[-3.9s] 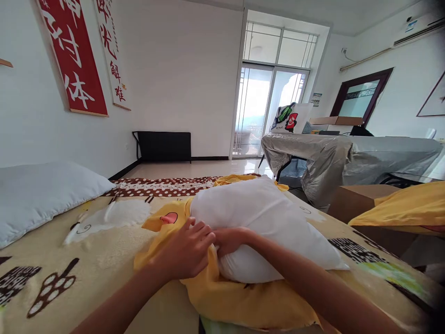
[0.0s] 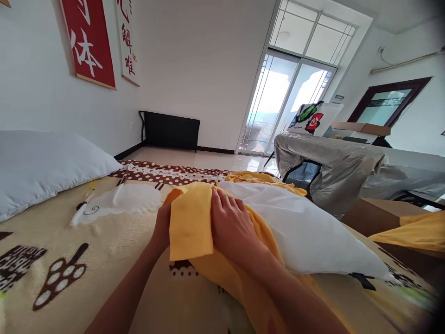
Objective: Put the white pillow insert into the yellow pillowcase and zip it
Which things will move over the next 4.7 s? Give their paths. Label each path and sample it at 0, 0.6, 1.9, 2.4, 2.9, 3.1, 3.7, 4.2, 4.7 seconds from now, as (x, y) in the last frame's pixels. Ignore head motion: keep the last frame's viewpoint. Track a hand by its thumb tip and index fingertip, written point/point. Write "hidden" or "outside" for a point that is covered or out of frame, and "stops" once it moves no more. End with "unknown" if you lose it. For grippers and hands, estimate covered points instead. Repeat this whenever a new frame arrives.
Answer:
yellow pillowcase: (205, 241) (222, 240) (219, 239) (220, 237) (218, 236) (220, 235) (216, 238) (219, 234) (220, 234)
right hand: (212, 219)/(207, 198) (226, 195)/(223, 196) (224, 210)/(225, 216) (230, 205)/(229, 210) (227, 201)/(227, 208) (225, 203)/(220, 210) (229, 209)/(222, 212) (218, 233)/(223, 243) (223, 231)/(214, 225)

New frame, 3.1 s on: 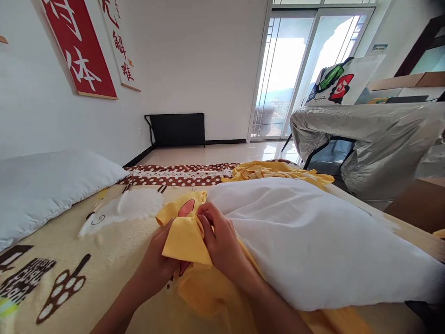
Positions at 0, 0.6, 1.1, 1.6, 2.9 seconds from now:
yellow pillowcase: (195, 255) (195, 256) (181, 260) (184, 260) (188, 255)
left hand: (187, 242)/(192, 232) (153, 236)/(154, 221) (166, 267)/(167, 275) (168, 261)/(183, 257) (178, 246)/(175, 241)
right hand: (201, 214)/(197, 222) (211, 219)/(204, 223) (181, 258)/(186, 273) (191, 253)/(178, 247) (187, 250)/(168, 251)

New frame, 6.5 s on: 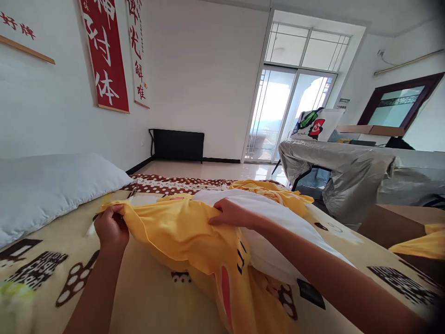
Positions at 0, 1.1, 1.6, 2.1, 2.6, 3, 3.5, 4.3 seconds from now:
white pillow insert: (282, 232) (273, 241) (289, 198) (277, 219) stops
yellow pillowcase: (198, 241) (185, 257) (197, 208) (200, 232) (213, 226) (209, 226) (211, 228) (213, 224)
left hand: (121, 207)/(114, 210) (136, 205)/(130, 208) (157, 205)/(160, 204) (165, 244)/(169, 241) (162, 240)/(168, 233) (167, 216)/(166, 222) (179, 229)/(177, 230) (181, 217)/(181, 218)
right hand: (210, 222)/(221, 220) (210, 274)/(212, 264) (249, 231)/(246, 233) (236, 252)/(242, 245) (185, 224)/(186, 230) (187, 240)/(186, 246) (180, 250)/(180, 249) (181, 224)/(185, 229)

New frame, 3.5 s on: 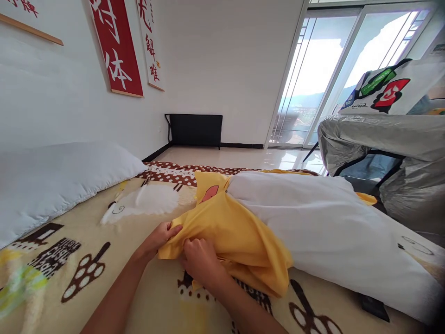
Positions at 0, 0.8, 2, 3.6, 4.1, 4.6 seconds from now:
yellow pillowcase: (226, 232) (228, 230) (234, 231) (234, 230) (235, 230) (238, 230)
left hand: (186, 231)/(184, 231) (187, 218)/(189, 218) (193, 228)/(192, 221) (196, 229)/(197, 225) (191, 219)/(193, 217) (193, 221)/(194, 221)
right hand: (187, 255)/(187, 253) (188, 227)/(193, 234) (197, 234)/(202, 236) (198, 224)/(197, 230) (205, 216)/(204, 223) (197, 220)/(196, 226)

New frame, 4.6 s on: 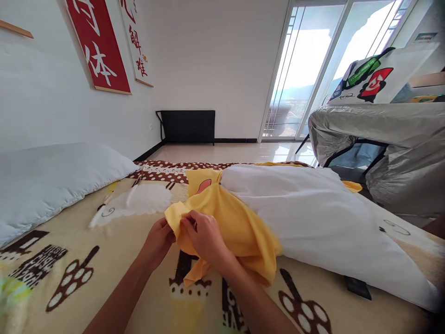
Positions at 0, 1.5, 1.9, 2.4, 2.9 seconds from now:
left hand: (181, 219)/(183, 219) (185, 225)/(187, 219) (181, 227)/(182, 230) (181, 223)/(182, 223) (181, 221)/(183, 222)
right hand: (185, 218)/(185, 224) (185, 221)/(186, 225) (185, 221)/(186, 224) (184, 219)/(186, 224) (176, 225)/(179, 232)

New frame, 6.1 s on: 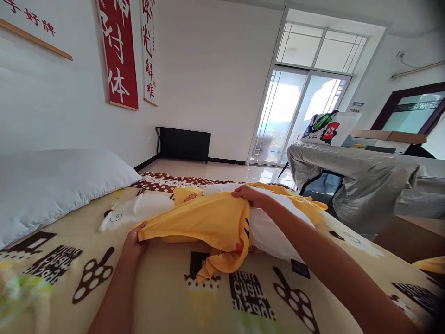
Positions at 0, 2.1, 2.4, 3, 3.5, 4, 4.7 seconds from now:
white pillow insert: (275, 227) (294, 237) (293, 232) (291, 237) (292, 236) (291, 236) (272, 230)
yellow pillowcase: (207, 225) (204, 232) (203, 237) (207, 234) (210, 232) (215, 234) (203, 235)
right hand: (226, 199)/(232, 198) (240, 216)/(233, 215) (229, 225)/(226, 222) (236, 211)/(235, 212) (236, 212)/(235, 212) (236, 213)/(235, 213) (249, 253)/(245, 251)

